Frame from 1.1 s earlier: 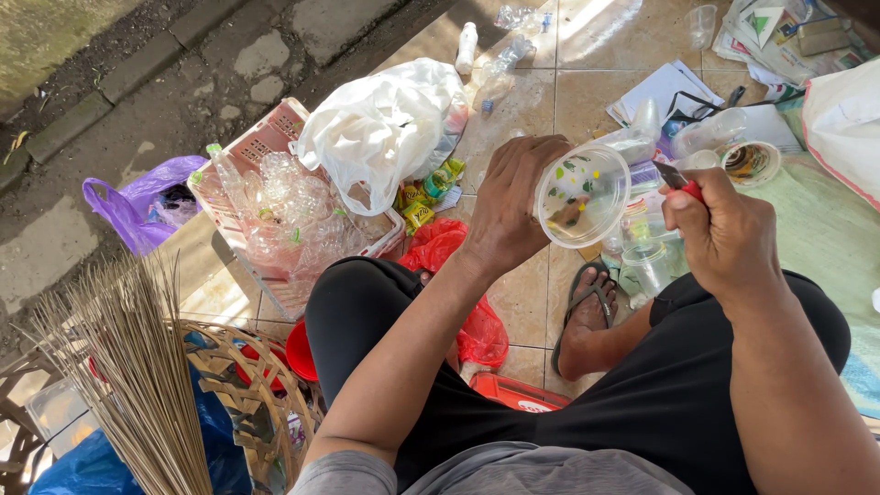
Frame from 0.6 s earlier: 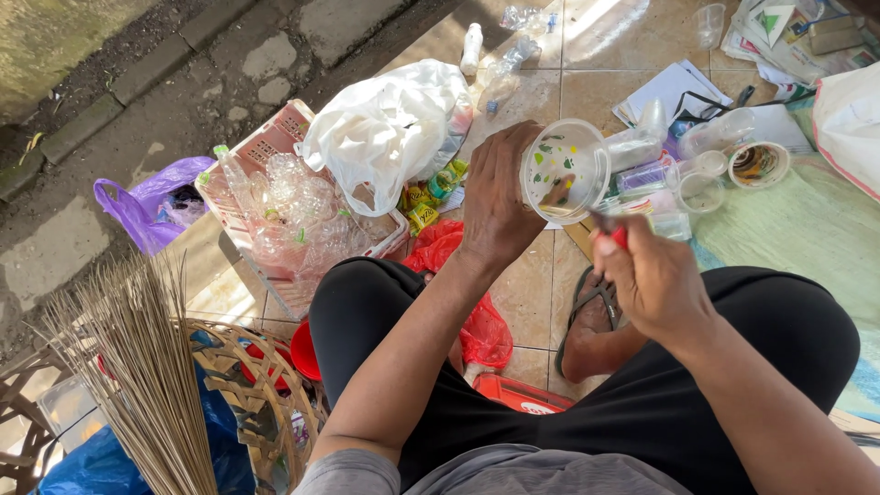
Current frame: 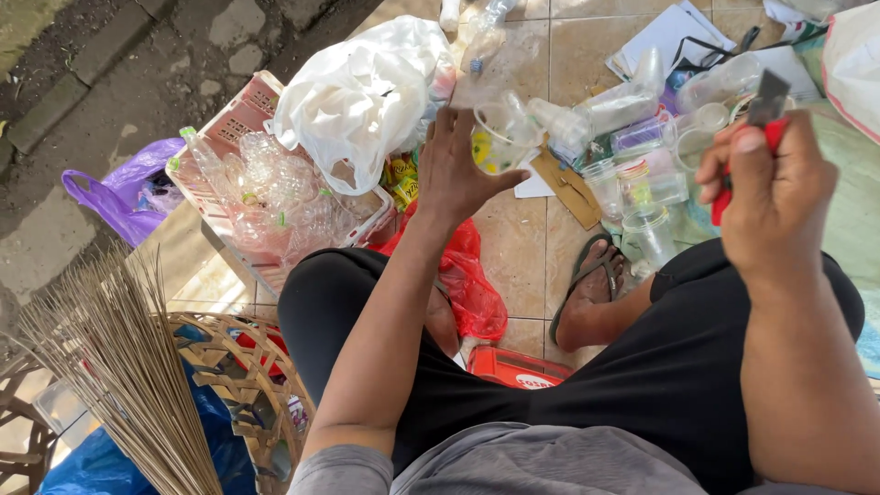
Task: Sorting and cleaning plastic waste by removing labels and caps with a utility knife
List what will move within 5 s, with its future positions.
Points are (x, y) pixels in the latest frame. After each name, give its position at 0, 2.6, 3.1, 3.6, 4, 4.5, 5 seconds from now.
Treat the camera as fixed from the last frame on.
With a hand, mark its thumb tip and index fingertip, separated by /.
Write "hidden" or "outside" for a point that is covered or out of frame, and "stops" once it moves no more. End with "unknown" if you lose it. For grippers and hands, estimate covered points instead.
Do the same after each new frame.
red utility knife: (753, 138) (811, 380) (718, 165) (686, 151) (586, 195) (534, 229) (552, 210)
small clear plastic cup: hidden hidden (571, 167) (542, 215) (496, 226) (518, 222) (529, 227)
translucent plastic cup: hidden hidden (613, 170) (624, 190) hidden hidden hidden
left hand: (519, 177)/(480, 125) (506, 179)/(507, 143) (579, 196)/(591, 147) (538, 246)/(541, 195) (518, 259)/(499, 200) (544, 243)/(526, 202) (540, 252)/(531, 212)
right hand: (740, 129)/(727, 144) (810, 281)/(789, 314) (664, 191)/(706, 141) (637, 180)/(679, 178) (564, 225)/(594, 191) (538, 231)/(547, 229) (558, 208)/(578, 218)

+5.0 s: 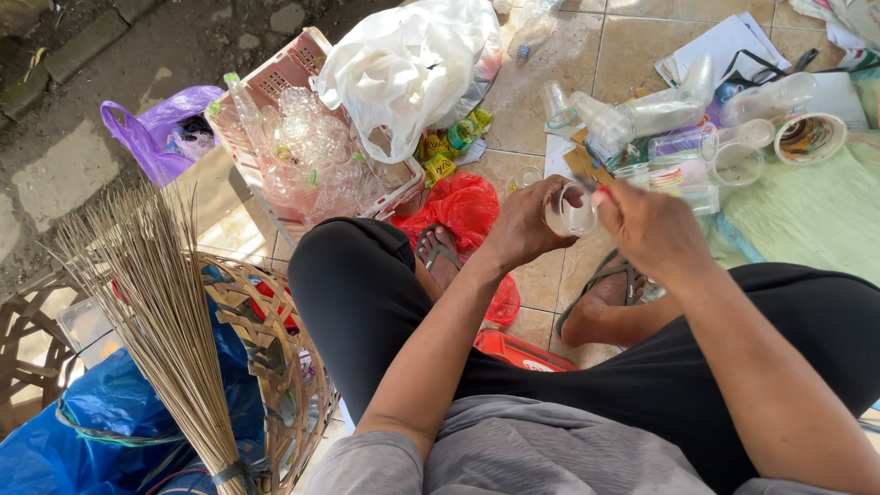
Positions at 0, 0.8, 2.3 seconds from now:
red utility knife: (597, 197) (612, 208) (620, 222)
right hand: (604, 194)/(620, 208) (616, 207)/(630, 207) (625, 224)/(642, 222)

